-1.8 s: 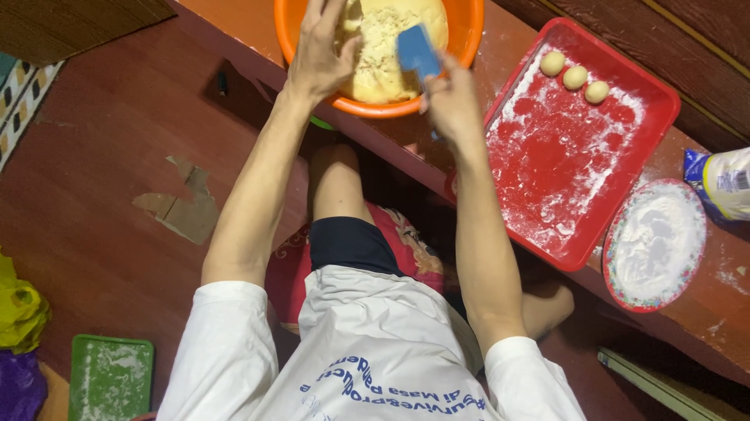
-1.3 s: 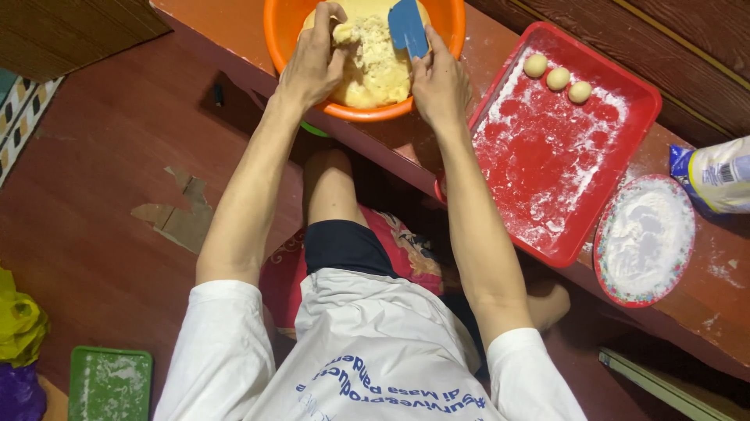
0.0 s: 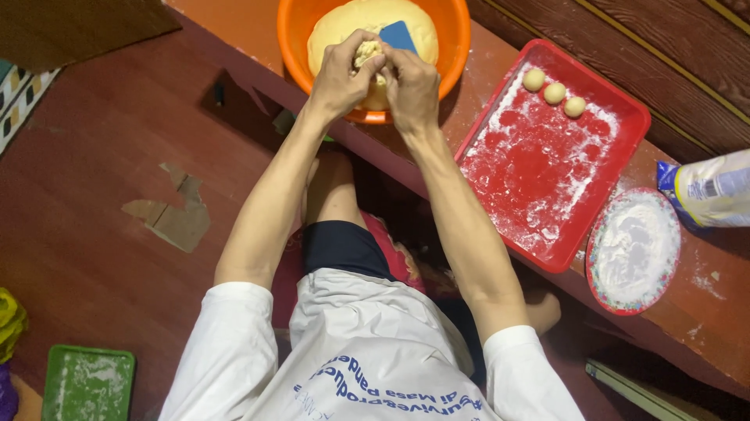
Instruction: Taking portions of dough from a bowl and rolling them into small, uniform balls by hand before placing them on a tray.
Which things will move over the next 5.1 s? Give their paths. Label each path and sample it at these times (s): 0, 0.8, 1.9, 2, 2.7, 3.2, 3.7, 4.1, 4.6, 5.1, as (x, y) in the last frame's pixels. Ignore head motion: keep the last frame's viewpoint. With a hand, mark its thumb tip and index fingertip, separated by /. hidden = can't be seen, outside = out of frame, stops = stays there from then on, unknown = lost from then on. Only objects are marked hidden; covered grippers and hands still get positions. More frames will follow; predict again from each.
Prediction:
blue plastic spatula: (400, 42) (399, 39) (431, 61) stops
small piece of yellow dough: (368, 53) (330, 23) (340, 37) (351, 43) (519, 181) (515, 187) (511, 194) (510, 172) (539, 187) (537, 185)
left hand: (381, 59)/(384, 49) (338, 19)/(337, 6) (358, 31)/outside (378, 36)/(374, 33) (524, 168)/(538, 121) (533, 182)/(547, 144) (512, 144)/(541, 165) (507, 123)/(524, 164) (523, 164)/(528, 160) (512, 164)/(520, 160)
right hand: (381, 62)/(379, 50) (393, 59)/(398, 42) (470, 111)/(482, 80) (496, 133)/(507, 107) (521, 166)/(543, 146) (568, 185)/(583, 137) (581, 176)/(608, 146) (492, 187)/(525, 152) (535, 183)/(527, 177) (533, 182)/(547, 163)

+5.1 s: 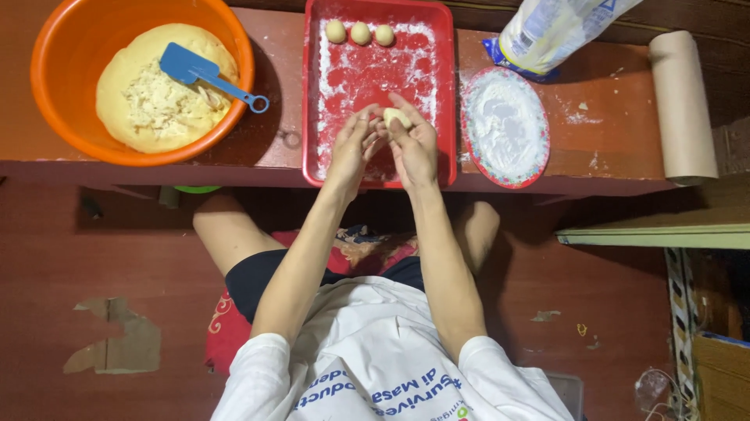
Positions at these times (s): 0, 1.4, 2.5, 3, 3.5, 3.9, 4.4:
left hand: (363, 114)/(373, 105) (382, 129)/(402, 106) (374, 123)/(385, 109) (387, 132)/(396, 115) (379, 130)/(386, 111) (366, 123)/(374, 104) (376, 133)/(388, 112)
right hand: (389, 119)/(393, 94) (382, 144)/(400, 104) (398, 121)/(394, 109) (394, 132)/(401, 118) (397, 122)/(398, 109) (387, 134)/(392, 103) (397, 130)/(388, 135)

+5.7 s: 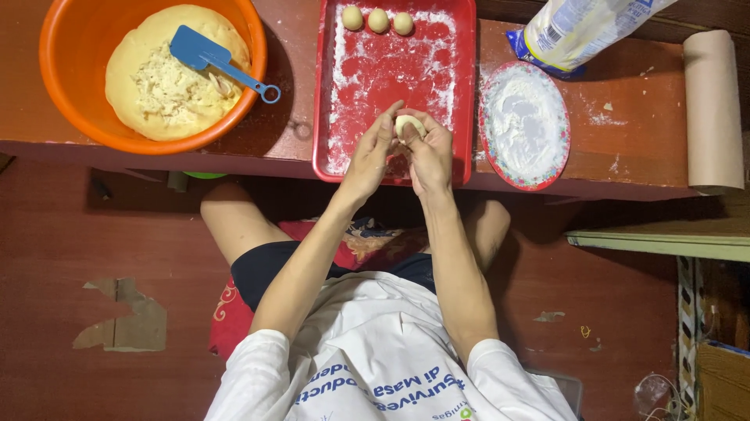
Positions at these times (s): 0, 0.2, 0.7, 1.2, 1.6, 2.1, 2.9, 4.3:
small piece of yellow dough: (409, 126) (400, 121) (422, 128) (418, 130) (424, 123) (414, 119) (428, 123) (427, 116)
left hand: (388, 119)/(402, 101) (389, 124)/(394, 103) (418, 146)/(420, 127) (388, 124)/(401, 111) (385, 118)/(396, 106) (381, 117)/(397, 111) (383, 113)/(397, 104) (380, 113)/(406, 106)
right hand: (404, 122)/(402, 109) (406, 123)/(403, 100) (409, 117)/(412, 97) (425, 112)/(418, 97) (425, 119)/(423, 106) (420, 116)/(427, 86) (423, 117)/(422, 102) (434, 114)/(414, 108)

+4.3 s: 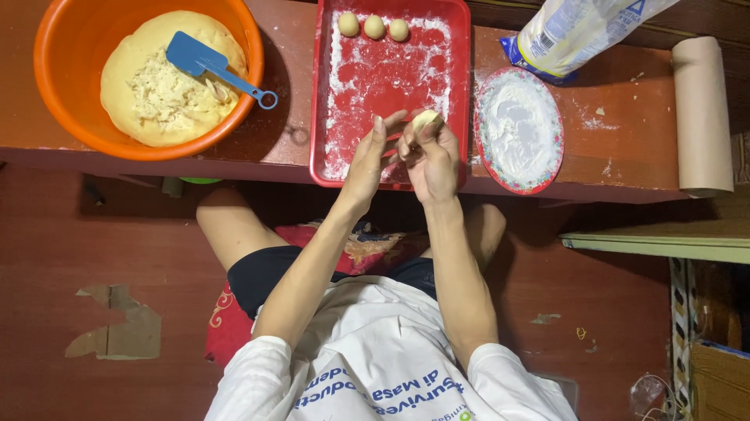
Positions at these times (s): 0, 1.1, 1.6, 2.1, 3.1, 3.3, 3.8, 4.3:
small piece of yellow dough: (425, 122) (403, 122) (413, 128) (414, 139) (421, 140) (411, 147) hidden hidden
left hand: (380, 119)/(405, 111) (364, 116)/(390, 110) (369, 119)/(402, 114) (379, 126)/(404, 120) (416, 160)/(420, 120) (402, 167)/(392, 110) (420, 171)/(415, 112) (402, 140)/(411, 85)
right hand: (433, 120)/(413, 114) (422, 119)/(405, 95) (445, 112)/(418, 111) (409, 131)/(408, 113) (437, 99)/(429, 66) (420, 109)/(411, 76) (423, 159)/(440, 95) (424, 137)/(431, 79)

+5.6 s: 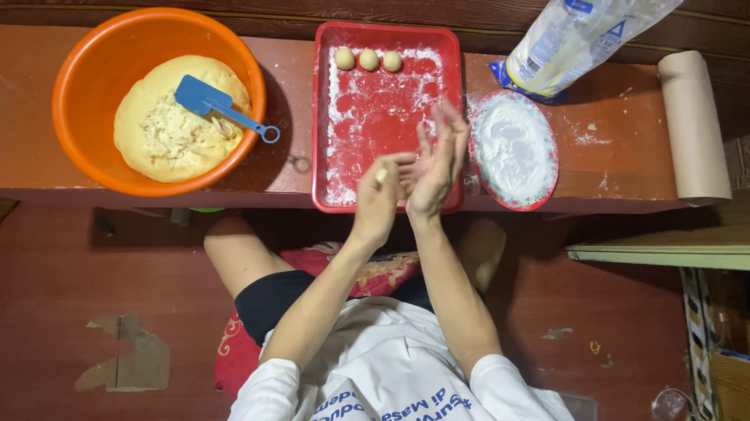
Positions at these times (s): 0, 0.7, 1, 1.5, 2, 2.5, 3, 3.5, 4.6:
small piece of yellow dough: (382, 175) (390, 146) (385, 154) (385, 159) (380, 150) (385, 166) (385, 164) (391, 165) (400, 151)
left hand: (396, 157)/(416, 154) (377, 138)/(386, 124) (399, 158)/(387, 125) (391, 150)/(390, 144) (390, 150)/(379, 122) (398, 170)/(384, 132) (401, 181)/(393, 131) (401, 179)/(389, 138) (409, 190)/(396, 143)
right hand: (447, 131)/(443, 105) (381, 168)/(406, 124) (394, 168)/(390, 148) (378, 172)/(376, 157) (383, 171)/(380, 156) (393, 161)/(388, 135) (385, 155)/(384, 146) (388, 144)/(388, 140) (409, 127)/(409, 118)

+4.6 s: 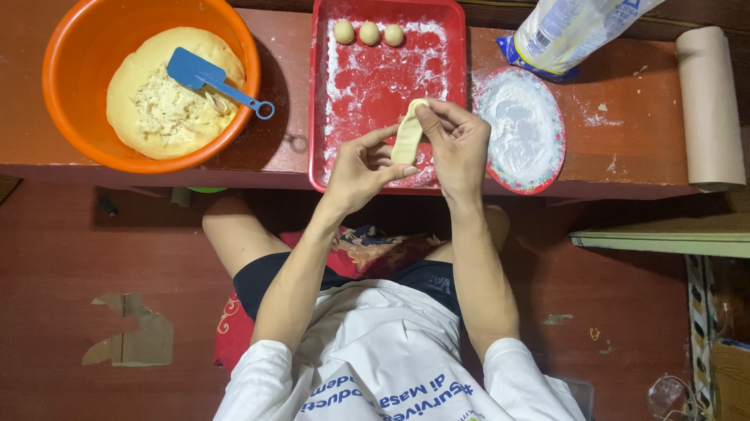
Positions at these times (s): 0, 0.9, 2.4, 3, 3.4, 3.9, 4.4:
small piece of yellow dough: (408, 132) (413, 130) (382, 140) (384, 142) (392, 144) (391, 141) (374, 138)
left hand: (415, 173)/(403, 124) (413, 175)/(402, 130) (383, 140)/(376, 127) (386, 142)/(382, 131) (389, 144)/(390, 134) (392, 145)/(391, 131) (381, 145)/(368, 128)
right hand: (419, 106)/(418, 96) (430, 98)/(430, 90) (382, 158)/(379, 171) (378, 159)/(380, 160) (387, 159)/(379, 165) (383, 148)/(385, 140) (381, 158)/(388, 139)

